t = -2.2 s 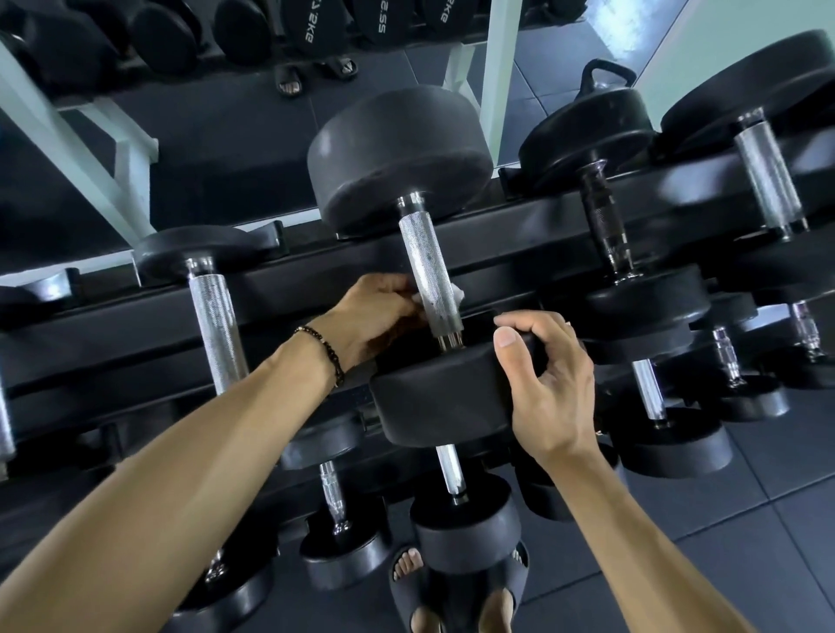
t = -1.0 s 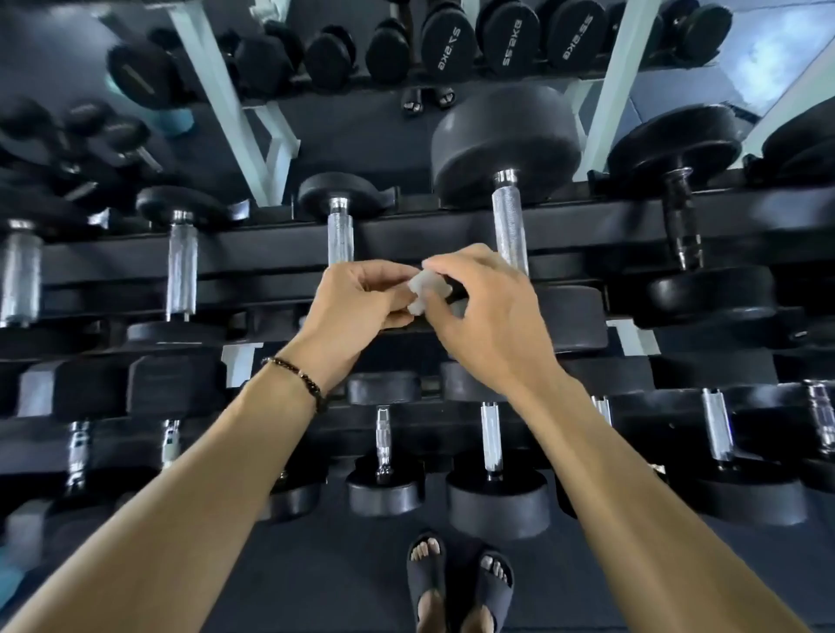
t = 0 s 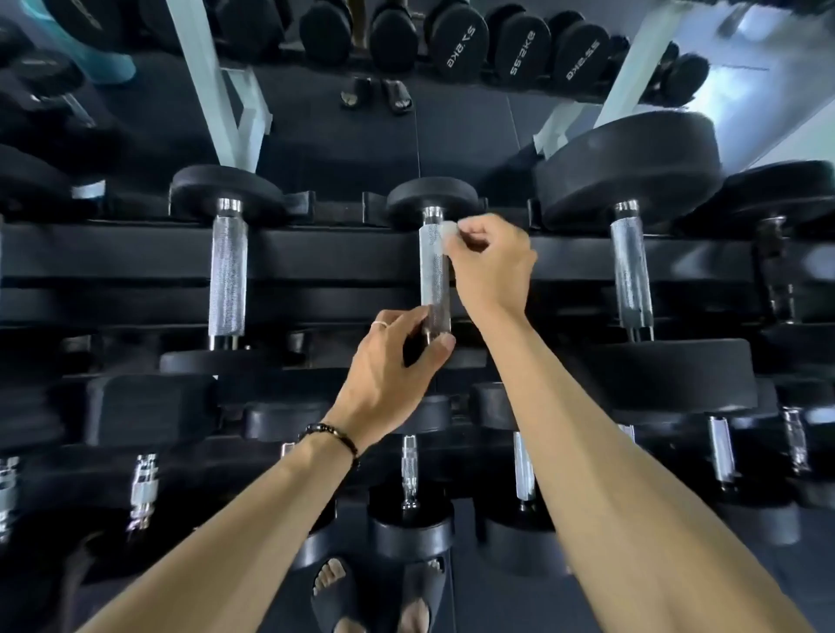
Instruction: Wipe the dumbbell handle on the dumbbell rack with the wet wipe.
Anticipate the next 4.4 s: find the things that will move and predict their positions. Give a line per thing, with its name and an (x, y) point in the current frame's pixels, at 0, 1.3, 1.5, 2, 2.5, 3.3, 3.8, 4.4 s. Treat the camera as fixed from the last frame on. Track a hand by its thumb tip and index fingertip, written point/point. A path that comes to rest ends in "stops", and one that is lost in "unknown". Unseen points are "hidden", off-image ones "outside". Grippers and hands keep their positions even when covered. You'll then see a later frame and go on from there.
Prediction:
small white wet wipe: (447, 235) (437, 321) (436, 290) (439, 312) (435, 318) (434, 296) (437, 274) (436, 264)
left hand: (446, 332)/(434, 306) (441, 337)/(438, 317) (459, 347)/(422, 321) (439, 346)/(426, 320) (441, 349)/(429, 325) (437, 349)/(417, 326) (435, 347)/(419, 325) (418, 347)/(416, 327)
right hand: (449, 230)/(449, 231) (449, 316)/(441, 314) (440, 292)/(442, 298) (438, 310)/(444, 319) (440, 318)/(443, 324) (437, 301)/(429, 305) (435, 281)/(427, 283) (435, 278)/(432, 266)

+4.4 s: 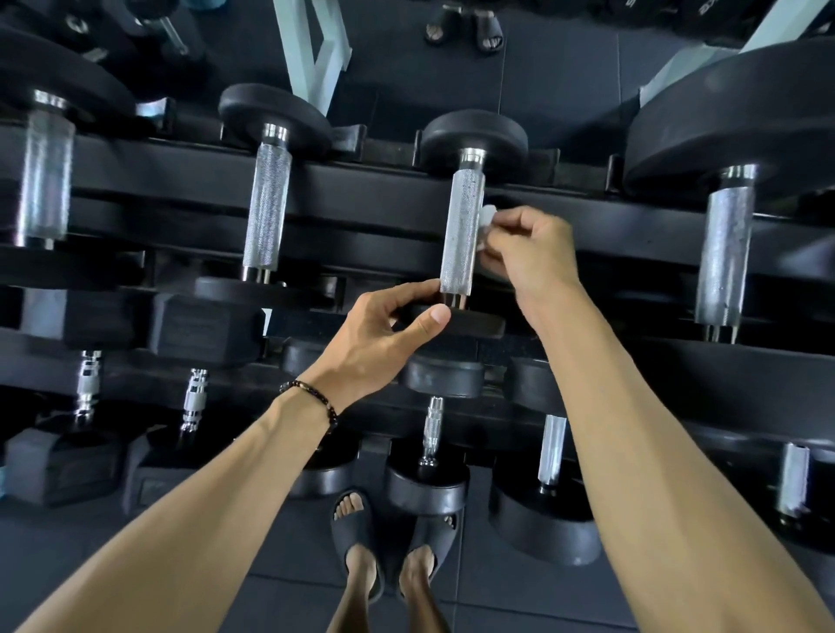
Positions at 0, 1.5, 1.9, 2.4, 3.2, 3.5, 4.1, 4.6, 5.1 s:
small white wet wipe: (485, 222) (490, 176) (489, 196) (492, 185) (489, 266) (464, 198) (480, 180) (486, 178) (492, 232)
left hand: (448, 310)/(452, 289) (449, 304)/(447, 285) (456, 305)/(453, 284) (452, 311)/(457, 288) (484, 249)/(492, 286) (447, 188)/(466, 188) (490, 179)/(489, 181) (501, 173)/(490, 173) (486, 233)/(483, 236)
right hand: (483, 237)/(480, 222) (487, 189)/(488, 165) (482, 214)/(484, 192) (486, 211)/(478, 186) (507, 267)/(485, 255) (534, 290)/(524, 271) (526, 301)/(492, 297) (534, 305)/(495, 298) (525, 307)/(492, 301)

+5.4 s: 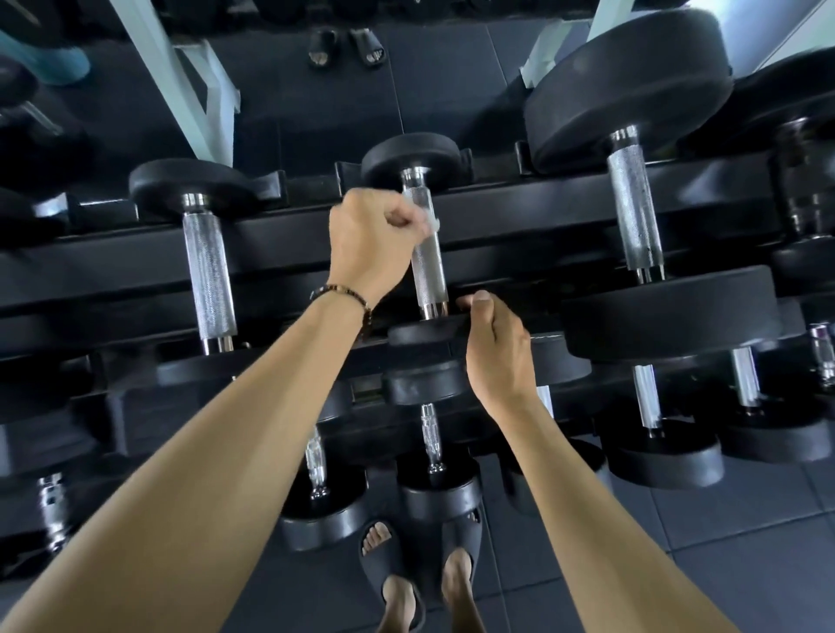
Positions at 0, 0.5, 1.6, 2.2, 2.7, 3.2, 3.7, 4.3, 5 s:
small white wet wipe: (432, 224) (443, 304) (442, 289) (433, 275) (425, 225) (424, 210) (424, 246) (411, 194) (426, 286)
left hand: (431, 221)/(429, 225) (432, 298)/(434, 302) (437, 290)/(435, 291) (440, 269)/(433, 274) (433, 220)/(430, 225) (437, 214)/(434, 220) (431, 249)/(430, 248) (415, 193)/(415, 192) (418, 287)/(433, 277)
right hand: (484, 298)/(452, 313) (482, 295)/(451, 304) (448, 308)/(488, 280) (443, 307)/(482, 278) (447, 307)/(478, 280) (448, 310)/(472, 284) (456, 309)/(474, 285) stops

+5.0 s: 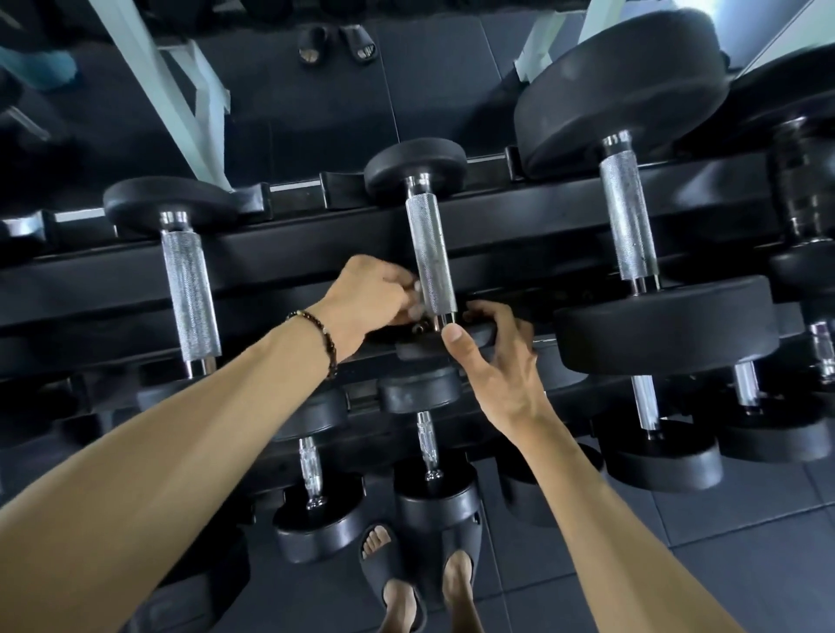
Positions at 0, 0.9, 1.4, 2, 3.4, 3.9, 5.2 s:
small white wet wipe: (416, 300) (445, 249) (418, 310) (403, 306) (198, 251) (190, 293) (198, 340)
left hand: (408, 301)/(423, 291) (410, 262)/(437, 241) (410, 310)/(434, 309) (391, 307)/(408, 303) (190, 355)/(185, 313) (160, 362)/(183, 320) (208, 366)/(178, 323)
right hand: (449, 325)/(462, 301) (430, 327)/(460, 306) (449, 327)/(463, 301) (432, 327)/(461, 305) (205, 252)/(192, 248) (206, 293)/(187, 295) (207, 335)/(192, 339)

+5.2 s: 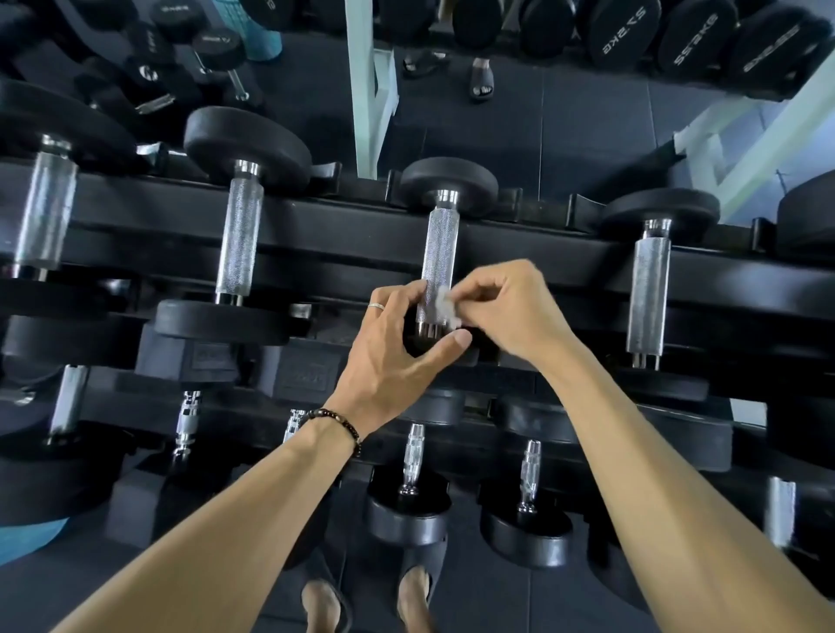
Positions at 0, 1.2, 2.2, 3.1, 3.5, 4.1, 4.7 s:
small white wet wipe: (446, 308) (432, 286) (438, 248) (437, 209) (426, 220) (445, 301) (438, 206)
left hand: (461, 334)/(430, 287) (410, 330)/(399, 281) (406, 325)/(396, 284) (405, 329)/(397, 283) (425, 332)/(406, 281) (453, 326)/(430, 286) (442, 209)/(427, 229)
right hand: (452, 306)/(446, 306) (430, 291)/(420, 290) (435, 268)/(427, 255) (446, 217)/(426, 208) (446, 221)/(431, 230) (463, 301)/(445, 295) (471, 327)/(466, 316)

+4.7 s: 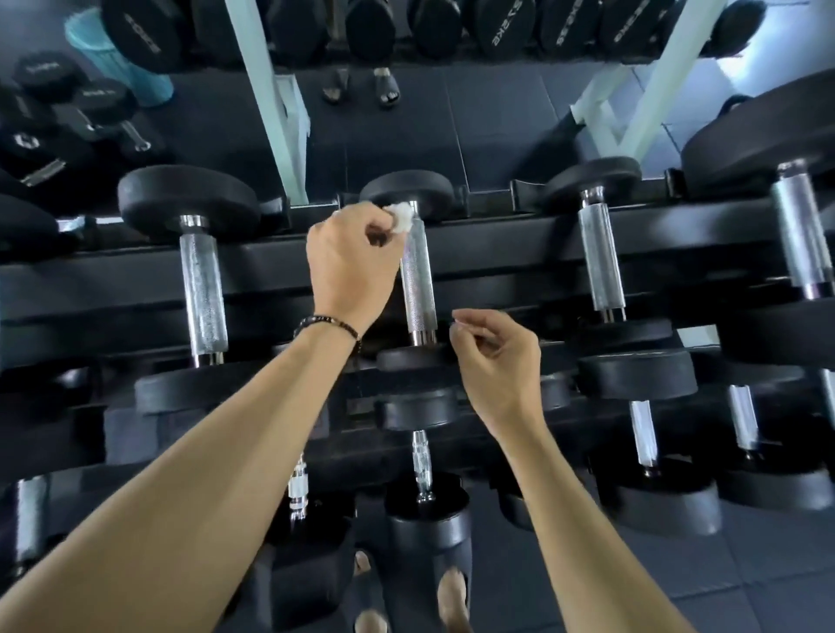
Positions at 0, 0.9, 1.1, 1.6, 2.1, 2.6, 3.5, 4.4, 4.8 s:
small white wet wipe: (399, 218) (417, 247) (422, 239) (432, 258) (433, 299) (432, 315) (418, 266) (423, 329) (428, 319)
left hand: (404, 220)/(394, 241) (405, 247)/(416, 255) (426, 236)/(426, 246) (427, 254)/(437, 256) (428, 303)/(433, 299) (436, 312)/(428, 319) (419, 268)/(424, 271) (419, 329)/(417, 332) (431, 319)/(423, 325)
right hand: (457, 323)/(450, 314) (456, 328)/(440, 343) (458, 328)/(439, 342) (458, 327)/(439, 341) (461, 329)/(442, 325) (457, 331)/(444, 325) (465, 327)/(460, 305) (468, 327)/(451, 313) (468, 330)/(456, 311)

